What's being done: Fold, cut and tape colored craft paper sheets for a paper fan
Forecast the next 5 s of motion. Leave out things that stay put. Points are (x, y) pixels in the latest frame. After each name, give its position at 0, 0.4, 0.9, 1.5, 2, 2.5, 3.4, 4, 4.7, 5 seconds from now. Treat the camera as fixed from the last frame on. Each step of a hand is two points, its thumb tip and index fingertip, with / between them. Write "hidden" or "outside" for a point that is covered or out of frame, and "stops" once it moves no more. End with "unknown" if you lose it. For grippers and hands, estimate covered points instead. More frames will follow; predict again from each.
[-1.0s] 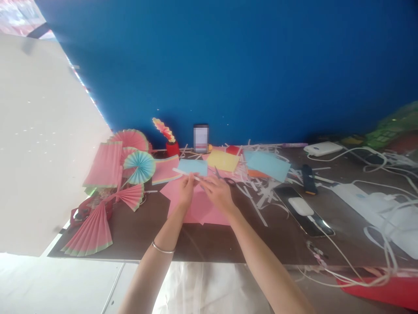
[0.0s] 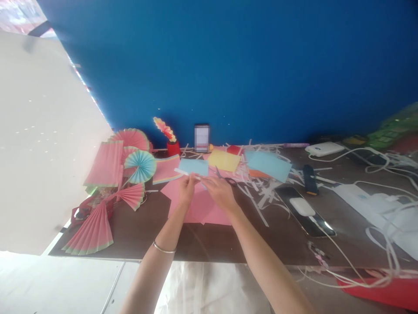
thin roll of double-sided tape: hidden hidden (204, 185) (206, 186) (207, 186) (210, 185) (208, 186) (220, 180) stops
narrow light blue paper strip: (190, 174) (190, 174) (186, 174) (182, 174) (184, 173) (186, 174) (191, 176) (178, 181) (178, 192) (178, 192)
left hand: (194, 173)/(200, 177) (193, 173)/(199, 177) (186, 170)/(195, 173) (195, 173)/(197, 174) (202, 177)/(201, 175) unknown
right hand: (208, 183)/(198, 178) (207, 183)/(199, 178) (207, 182)/(199, 180) (206, 182)/(202, 178) (206, 182)/(203, 180) (211, 180)/(208, 183) (210, 181)/(207, 183) (224, 174)/(220, 174) (219, 176)/(216, 176) (220, 176)/(217, 175)

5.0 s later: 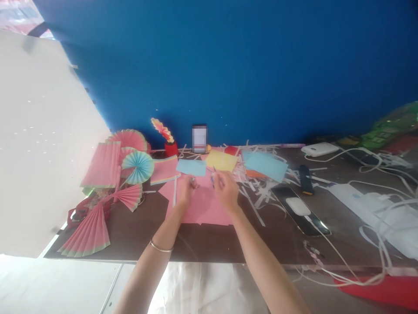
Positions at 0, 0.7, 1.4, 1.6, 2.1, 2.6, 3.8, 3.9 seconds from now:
thin roll of double-sided tape: (215, 180) (216, 177) (218, 174) (218, 174) (224, 173) hidden (212, 186) (212, 186)
narrow light blue paper strip: (198, 185) (192, 183) (194, 179) (194, 179) (193, 177) (188, 176) (193, 170) (193, 170)
left hand: (191, 176)/(196, 179) (182, 178)/(191, 170) (189, 172)/(191, 172) (188, 172)/(189, 174) (189, 173)/(190, 174) (182, 172)/(182, 172) (200, 179)/(199, 175) (200, 179)/(199, 175)

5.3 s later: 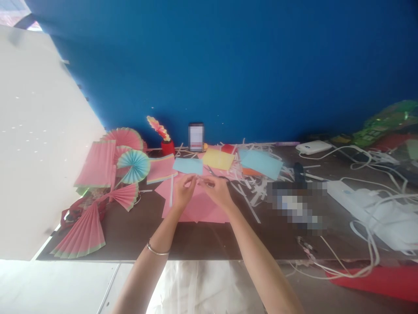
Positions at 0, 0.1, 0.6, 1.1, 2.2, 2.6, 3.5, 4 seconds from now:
left hand: (195, 178)/(197, 176) (194, 177)/(196, 175) (188, 172)/(188, 170) (187, 172)/(190, 171) (201, 179)/(202, 174) (197, 179)/(200, 178) (194, 175)/(198, 176) (192, 174)/(196, 173)

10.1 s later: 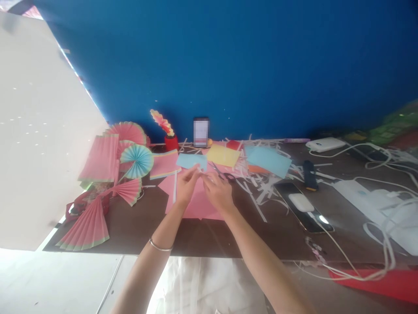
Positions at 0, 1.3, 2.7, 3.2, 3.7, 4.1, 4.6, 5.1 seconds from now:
narrow light blue paper strip: (201, 172) (198, 171) (198, 170) (198, 171) (197, 172) (192, 171) stops
left hand: (200, 172)/(199, 164) (198, 173)/(189, 159) (201, 175)/(192, 158) (202, 175)/(192, 156) (197, 170)/(188, 158) (191, 166)/(179, 157) (190, 166)/(173, 155) (191, 166)/(170, 155)

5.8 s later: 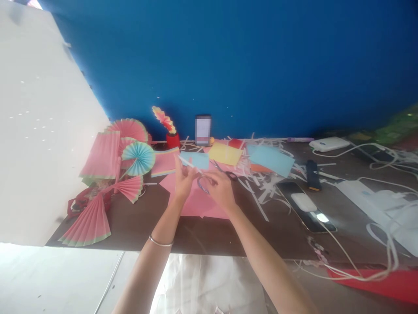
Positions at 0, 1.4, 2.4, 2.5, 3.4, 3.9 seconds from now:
thin roll of double-sided tape: (204, 184) (208, 187) (202, 193) (202, 192) (203, 186) (208, 190)
narrow light blue paper strip: (192, 167) (194, 165) (189, 160) (189, 160) (186, 155) (192, 156)
left hand: (198, 167)/(174, 153) (192, 166)/(180, 150) (196, 166)/(195, 161) (196, 166)/(195, 161) (204, 173)/(188, 150) (207, 177)/(195, 151)

